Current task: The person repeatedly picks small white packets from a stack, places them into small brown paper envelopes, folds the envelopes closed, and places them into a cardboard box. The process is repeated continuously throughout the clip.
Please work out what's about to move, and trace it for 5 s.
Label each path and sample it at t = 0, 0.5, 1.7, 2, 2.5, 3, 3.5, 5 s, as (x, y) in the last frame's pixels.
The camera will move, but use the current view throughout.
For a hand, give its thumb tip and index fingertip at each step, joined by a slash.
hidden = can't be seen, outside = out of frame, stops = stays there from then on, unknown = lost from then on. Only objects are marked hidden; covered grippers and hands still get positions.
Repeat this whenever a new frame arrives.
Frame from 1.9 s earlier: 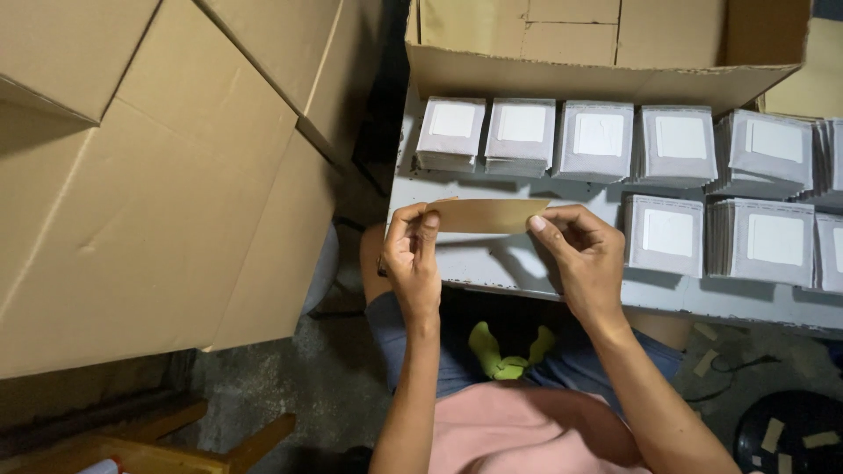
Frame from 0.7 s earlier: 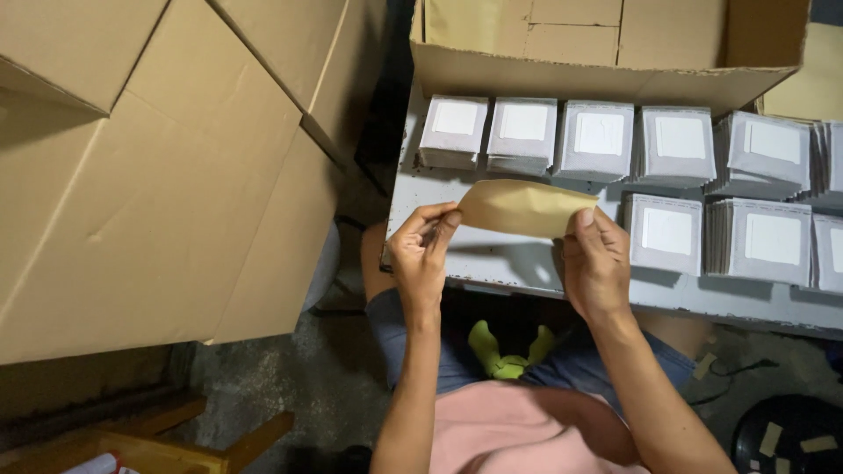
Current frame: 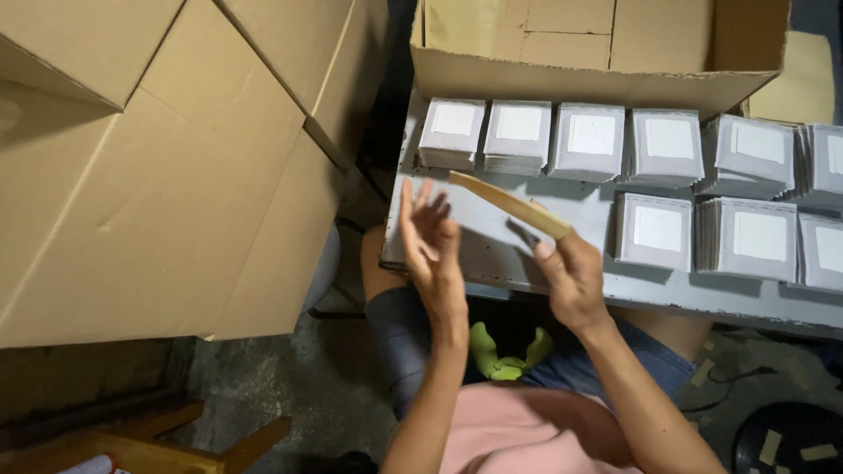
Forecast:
brown paper envelope: (511, 205) (463, 214) (454, 206) (448, 204) (447, 203) (472, 206) (478, 207) (542, 210)
small white packet: (655, 230) (655, 230) (596, 215) (550, 218) (532, 224) (543, 229) (546, 234) hidden
left hand: (457, 219)/(412, 180) (482, 214)/(415, 187) (459, 203)/(410, 188) (447, 194)/(401, 188) (464, 200)/(401, 192) (497, 206)/(420, 192) (501, 208)/(425, 191) (498, 240)/(496, 250)
right hand: (543, 239)/(530, 214) (512, 266)/(513, 238) (634, 227)/(637, 217) (549, 223)/(564, 212) (526, 228)/(536, 223) (531, 227)/(541, 218) (529, 230)/(538, 218) (580, 191)/(572, 192)

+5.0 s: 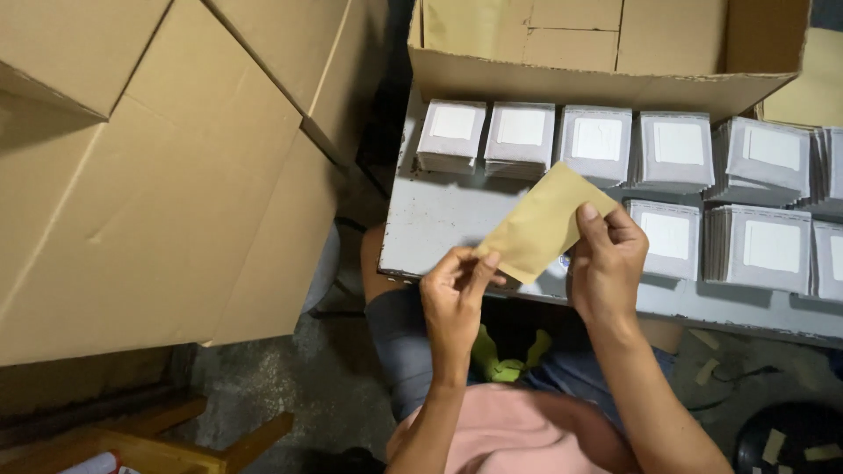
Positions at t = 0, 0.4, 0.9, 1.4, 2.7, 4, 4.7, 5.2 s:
brown paper envelope: (544, 222) (516, 253) (471, 219) (558, 195) outside outside stops
left hand: (498, 255)/(496, 265) (496, 269)/(487, 273) (440, 221)/(459, 237) (522, 186)/(522, 191) outside outside (524, 186)/(533, 176) (486, 206)/(491, 193)
right hand: (584, 202)/(576, 203) (535, 221)/(537, 224) (497, 263)/(506, 279) (577, 210)/(585, 201) outside outside (820, 105)/(809, 84) (825, 109)/(810, 85)

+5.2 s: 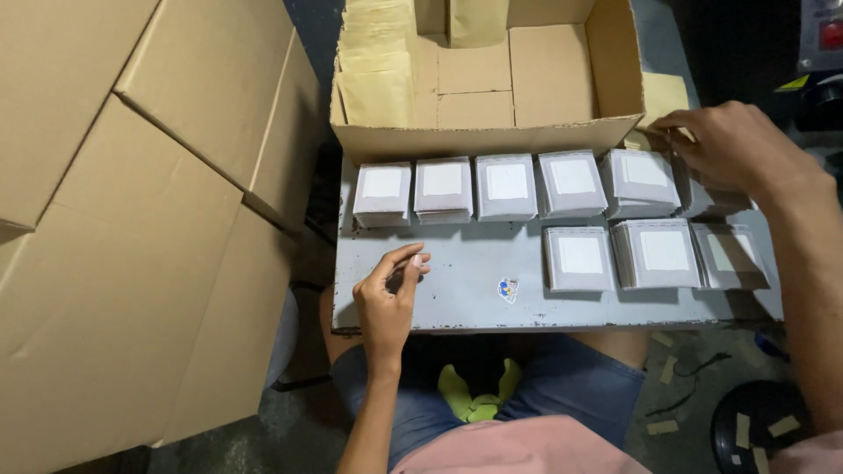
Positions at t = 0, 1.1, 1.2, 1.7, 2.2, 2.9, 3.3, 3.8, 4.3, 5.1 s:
brown paper envelope: (661, 108) (481, 269) (464, 276) (440, 276) (440, 242) (440, 251) (435, 253) (427, 258) (427, 264) (435, 262)
left hand: (419, 258)/(422, 246) (416, 263)/(434, 267) (403, 260)/(418, 273) (385, 254)/(394, 270) (426, 272)/(414, 264) (405, 262)/(397, 253) (392, 252)/(397, 260) (388, 254)/(391, 261) (379, 255)/(387, 266) (387, 259)/(391, 257)
right hand: (675, 141)/(661, 124) (529, 252)/(525, 247) (511, 247)/(504, 259) (482, 248)/(478, 252) (464, 276)/(486, 236) (472, 269)/(486, 249) (478, 257)/(480, 254) (473, 266)/(487, 243) (466, 270)/(490, 253) (467, 264)/(470, 261)

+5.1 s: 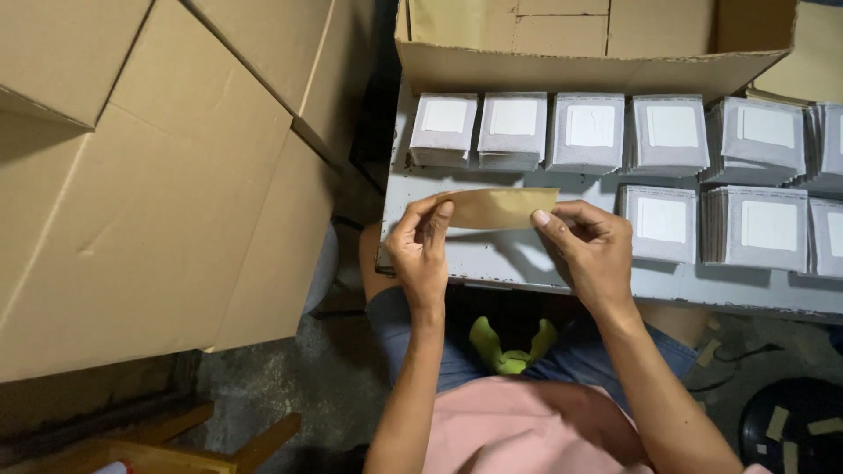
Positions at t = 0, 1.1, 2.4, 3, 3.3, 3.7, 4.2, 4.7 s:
brown paper envelope: (498, 209) (486, 218) (455, 212) (455, 211) (451, 209) (449, 212) (468, 213) (470, 212)
small white packet: (660, 222) (660, 222) (658, 224) (570, 202) (541, 225) (536, 226) (543, 230) (535, 230)
left hand: (447, 200)/(450, 199) (496, 227)/(437, 179) (448, 215)/(414, 186) (441, 213)/(412, 193) (440, 212)/(409, 191) (449, 215)/(402, 191) (484, 219)/(409, 192) (488, 215)/(410, 196)
right hand: (534, 216)/(536, 213) (497, 277)/(496, 238) (663, 263)/(660, 230) (573, 225)/(589, 191) (535, 233)/(551, 225) (532, 232)/(539, 227) (529, 230)/(537, 221) (529, 234)/(537, 219)

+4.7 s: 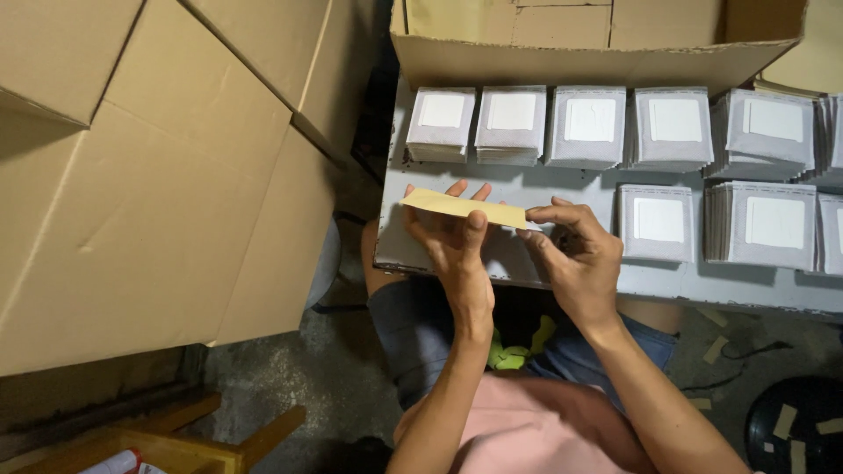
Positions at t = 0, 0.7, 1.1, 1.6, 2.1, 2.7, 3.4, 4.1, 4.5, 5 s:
brown paper envelope: (465, 208) (478, 217) (551, 224) (472, 215) (498, 219) (655, 81) outside outside outside outside
left hand: (481, 211)/(405, 192) (460, 212)/(428, 188) (478, 228)/(471, 199) (439, 200)/(460, 226) (462, 202)/(476, 211) (593, 151)/(577, 122) outside outside outside outside
right hand: (525, 231)/(533, 216) (518, 239)/(545, 202) (585, 206)/(581, 198) (514, 242)/(515, 263) (528, 223)/(526, 204) (674, 72)/(693, 83) outside outside outside outside

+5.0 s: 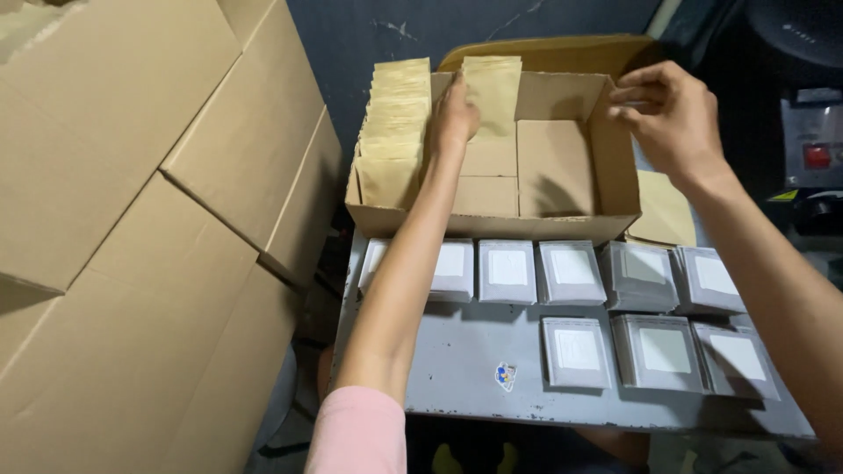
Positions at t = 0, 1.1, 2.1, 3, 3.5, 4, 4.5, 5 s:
brown paper envelope: (663, 209) (663, 209) (457, 343) (476, 336) (455, 349) (469, 341) (447, 318) (439, 320)
left hand: (459, 109)/(457, 72) (459, 276)/(457, 248) (393, 336)/(407, 349) (416, 392)/(415, 351) (395, 350)/(398, 364) (360, 340)/(410, 324) (392, 341)/(378, 318) (381, 336)/(380, 331)
right hand: (609, 114)/(621, 88) (652, 246)/(643, 230) (470, 339)/(471, 319) (494, 330)/(496, 328) (471, 350)/(478, 324) (484, 351)/(493, 350) (489, 338)/(492, 313) (473, 341)/(479, 325)

